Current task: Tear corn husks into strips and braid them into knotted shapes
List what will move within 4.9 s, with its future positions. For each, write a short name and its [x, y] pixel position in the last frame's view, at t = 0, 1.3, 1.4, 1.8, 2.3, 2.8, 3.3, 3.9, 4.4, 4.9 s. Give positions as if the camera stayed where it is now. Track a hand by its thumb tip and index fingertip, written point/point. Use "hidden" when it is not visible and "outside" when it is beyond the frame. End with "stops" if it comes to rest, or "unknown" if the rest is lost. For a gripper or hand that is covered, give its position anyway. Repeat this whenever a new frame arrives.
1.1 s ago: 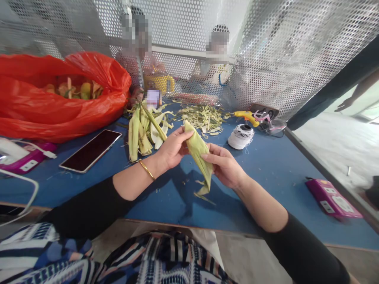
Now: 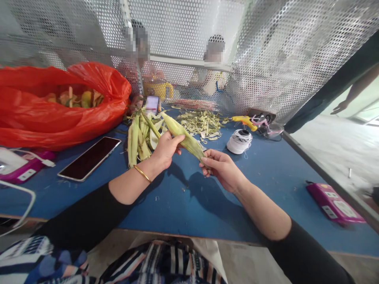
wide pale green corn husk: [185, 137] [183, 155] [189, 164] [191, 175] [186, 174] [176, 159] [169, 153] [173, 159] stops
red and yellow handled scissors: [203, 158] [203, 158] [203, 158] [203, 158] [203, 158] [204, 155] [209, 147] [207, 156] [206, 158] [208, 155]
left hand: [186, 138]/[183, 136] [194, 137]/[187, 140] [207, 154]/[200, 152] [209, 148]/[210, 163] [205, 153]/[205, 160] [188, 146]/[190, 148] [179, 138]/[179, 140] [186, 141]/[186, 144] stops
right hand: [198, 159]/[205, 160] [200, 156]/[201, 160] [205, 149]/[205, 148] [208, 149]/[209, 154] [204, 150]/[203, 153] [216, 164]/[210, 153] [207, 153]/[203, 150] [198, 164]/[201, 158] [197, 163]/[202, 165] [200, 158]/[203, 158]

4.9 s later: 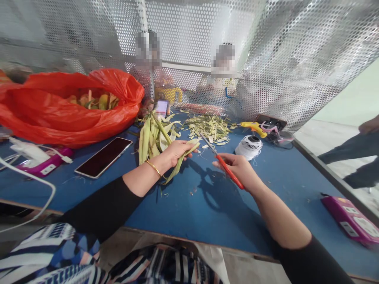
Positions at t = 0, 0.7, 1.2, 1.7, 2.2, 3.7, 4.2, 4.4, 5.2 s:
wide pale green corn husk: [179, 162] [167, 148] [169, 150] [171, 150] [171, 154] [174, 156] [191, 155] [204, 150] [213, 143]
red and yellow handled scissors: [221, 160] [217, 149] [209, 139] [224, 136] [224, 144] [220, 151] [233, 174] stops
left hand: [196, 146]/[197, 148] [177, 129]/[178, 128] [177, 131]/[179, 129] [179, 132]/[179, 131] [181, 133]/[183, 131] [185, 137]/[186, 136] [206, 137]/[200, 137] [219, 133]/[207, 135] [214, 143]/[210, 144]
right hand: [209, 162]/[212, 163] [214, 154]/[214, 153] [205, 143]/[205, 145] [218, 138]/[220, 141] [221, 143]/[222, 146] [221, 154]/[219, 149] [227, 160]/[229, 156] [205, 140]/[212, 139] [221, 137]/[221, 142]

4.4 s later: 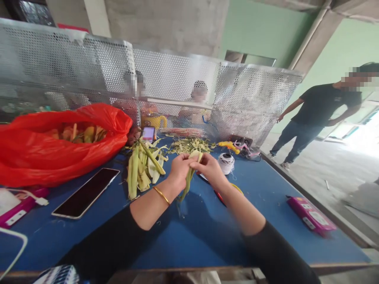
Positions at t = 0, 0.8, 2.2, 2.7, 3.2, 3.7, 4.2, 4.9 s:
wide pale green corn husk: [191, 172] [197, 164] [178, 150] [174, 154] [156, 145] [151, 142] [149, 138] [162, 140]
red and yellow handled scissors: [217, 190] [217, 190] [217, 190] [217, 190] [217, 190] [216, 185] [203, 172] [205, 174]
left hand: [201, 157]/[192, 159] [198, 164]/[195, 165] [184, 156]/[183, 161] [179, 154]/[177, 162] [168, 148]/[167, 152] [165, 146]/[164, 149] [165, 144]/[163, 146] [174, 149]/[172, 153]
right hand: [190, 163]/[196, 162] [203, 159]/[204, 163] [193, 169]/[192, 174] [184, 181]/[187, 184] [207, 176]/[206, 176] [223, 190]/[217, 183] [198, 178]/[197, 173] [198, 175]/[197, 176]

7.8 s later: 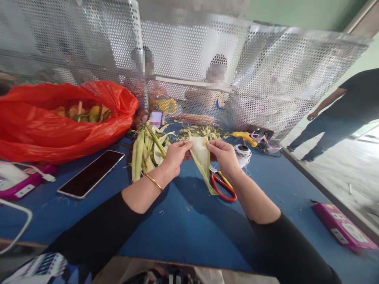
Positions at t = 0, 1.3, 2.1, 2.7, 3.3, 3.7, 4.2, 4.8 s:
wide pale green corn husk: [201, 159] [200, 163] [199, 171] [196, 172] [196, 172] [196, 173] [194, 171] [191, 169]
left hand: [195, 143]/[193, 145] [204, 157]/[200, 152] [205, 149]/[200, 153] [203, 148]/[199, 152] [202, 148]/[199, 153] [202, 148]/[199, 152] [199, 145]/[195, 152] [193, 144]/[191, 151]
right hand: [204, 144]/[206, 149] [205, 150]/[211, 150] [200, 150]/[204, 150] [199, 148]/[204, 150] [198, 149]/[203, 152] [199, 147]/[203, 151] [198, 148]/[202, 151] [194, 151]/[199, 154]

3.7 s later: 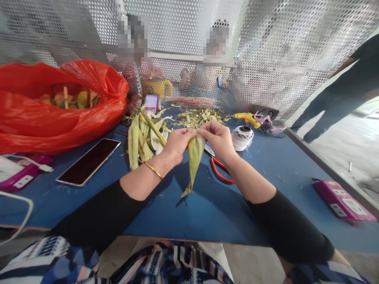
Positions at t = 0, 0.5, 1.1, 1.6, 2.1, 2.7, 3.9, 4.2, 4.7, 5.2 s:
wide pale green corn husk: [195, 157] [193, 155] [190, 154] [188, 151] [186, 149] [195, 137] [184, 125] [183, 128] [182, 120] [196, 124]
left hand: [201, 131]/[197, 135] [198, 128]/[194, 135] [191, 127]/[189, 135] [186, 125]/[185, 133] [184, 123]/[181, 131] [197, 130]/[198, 130] [183, 122]/[182, 128] [186, 122]/[185, 131] [185, 125]/[183, 135] [195, 129]/[193, 141]
right hand: [197, 130]/[202, 134] [196, 131]/[201, 134] [191, 134]/[197, 137] [188, 136]/[192, 138] [189, 136]/[193, 137] [198, 131]/[203, 133] [186, 144]/[191, 142] [185, 141]/[194, 143] [184, 141]/[189, 144] [200, 128]/[203, 132]

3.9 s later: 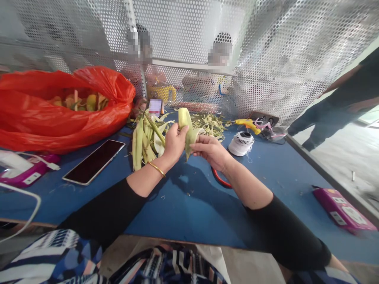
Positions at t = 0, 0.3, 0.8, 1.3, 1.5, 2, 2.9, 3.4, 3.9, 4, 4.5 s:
wide pale green corn husk: [187, 129] [185, 132] [185, 124] [198, 129] [197, 129] [197, 131] [190, 133] [186, 133] [191, 130] [196, 131] [206, 164]
narrow corn husk strip: hidden hidden hidden hidden hidden hidden [213, 124] [242, 113] [195, 177] stops
left hand: [186, 127]/[184, 131] [189, 126]/[187, 135] [188, 129]/[186, 138] [197, 133]/[195, 145] [196, 133]/[195, 144] [199, 134]/[198, 143] [192, 131]/[192, 141] [189, 131]/[190, 139] [194, 129]/[196, 140] [200, 130]/[200, 143] [214, 136]/[211, 145]
right hand: [188, 147]/[193, 146] [188, 145]/[195, 146] [187, 145]/[191, 148] [202, 133]/[205, 136] [202, 132]/[206, 138] [204, 134]/[206, 140] [203, 132]/[206, 140] [229, 115]/[231, 122] [197, 161]/[210, 166] [203, 148]/[211, 155] [208, 138]/[209, 139]

